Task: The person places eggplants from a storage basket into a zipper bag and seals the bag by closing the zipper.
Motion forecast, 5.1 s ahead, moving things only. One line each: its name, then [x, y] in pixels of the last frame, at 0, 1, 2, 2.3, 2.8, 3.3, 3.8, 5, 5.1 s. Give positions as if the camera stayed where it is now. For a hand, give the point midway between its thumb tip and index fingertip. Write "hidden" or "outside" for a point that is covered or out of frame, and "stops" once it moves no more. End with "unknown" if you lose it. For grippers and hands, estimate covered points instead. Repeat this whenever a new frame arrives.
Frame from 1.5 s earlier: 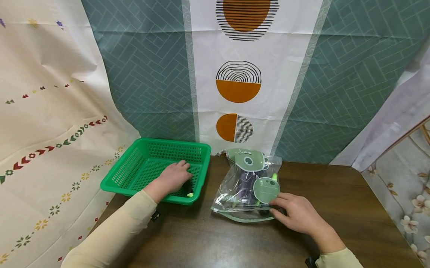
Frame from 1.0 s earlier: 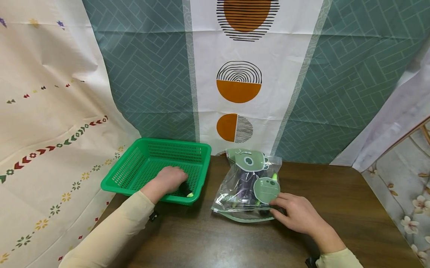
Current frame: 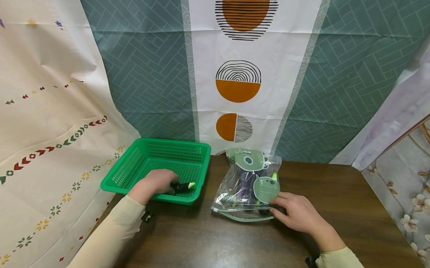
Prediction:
dark purple eggplant with green stem: [179, 187] [183, 177] [191, 167] [196, 165] [200, 164] [212, 171] [225, 180] [247, 209] [248, 211]
left hand: [173, 190] [179, 182] [191, 169] [196, 167] [200, 165] [212, 171] [225, 180] [244, 215] [244, 217]

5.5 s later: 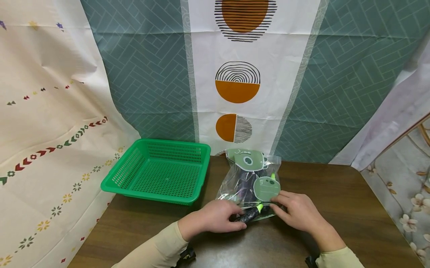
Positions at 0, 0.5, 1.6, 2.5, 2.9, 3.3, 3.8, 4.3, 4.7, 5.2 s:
dark purple eggplant with green stem: [248, 215] [248, 215] [250, 213] [248, 217] [250, 215] [252, 212] [254, 210] [256, 208] stops
left hand: [242, 223] [240, 225] [244, 224] [238, 231] [244, 228] [243, 227] [243, 225] [247, 228] [252, 225] [240, 223]

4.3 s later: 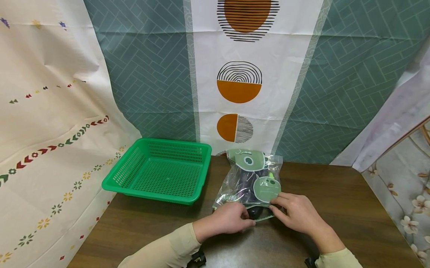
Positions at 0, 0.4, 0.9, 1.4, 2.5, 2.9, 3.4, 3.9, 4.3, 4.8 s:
left hand: [248, 228] [253, 225] [241, 223] [224, 216] [220, 209] [219, 210] [221, 210] stops
right hand: [269, 208] [270, 208] [270, 207] [272, 205] [279, 205] [275, 205] [253, 206] [234, 210] [229, 209] [228, 212]

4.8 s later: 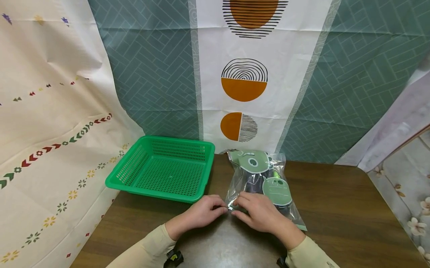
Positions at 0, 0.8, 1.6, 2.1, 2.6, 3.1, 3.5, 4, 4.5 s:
right hand: [231, 211] [230, 212] [235, 215] [241, 216] [246, 216] [251, 217] [254, 218] [259, 218] [264, 220]

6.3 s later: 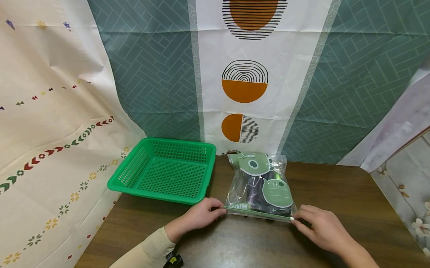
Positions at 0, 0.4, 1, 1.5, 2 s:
right hand: [291, 223] [294, 222] [298, 222] [301, 223] unknown

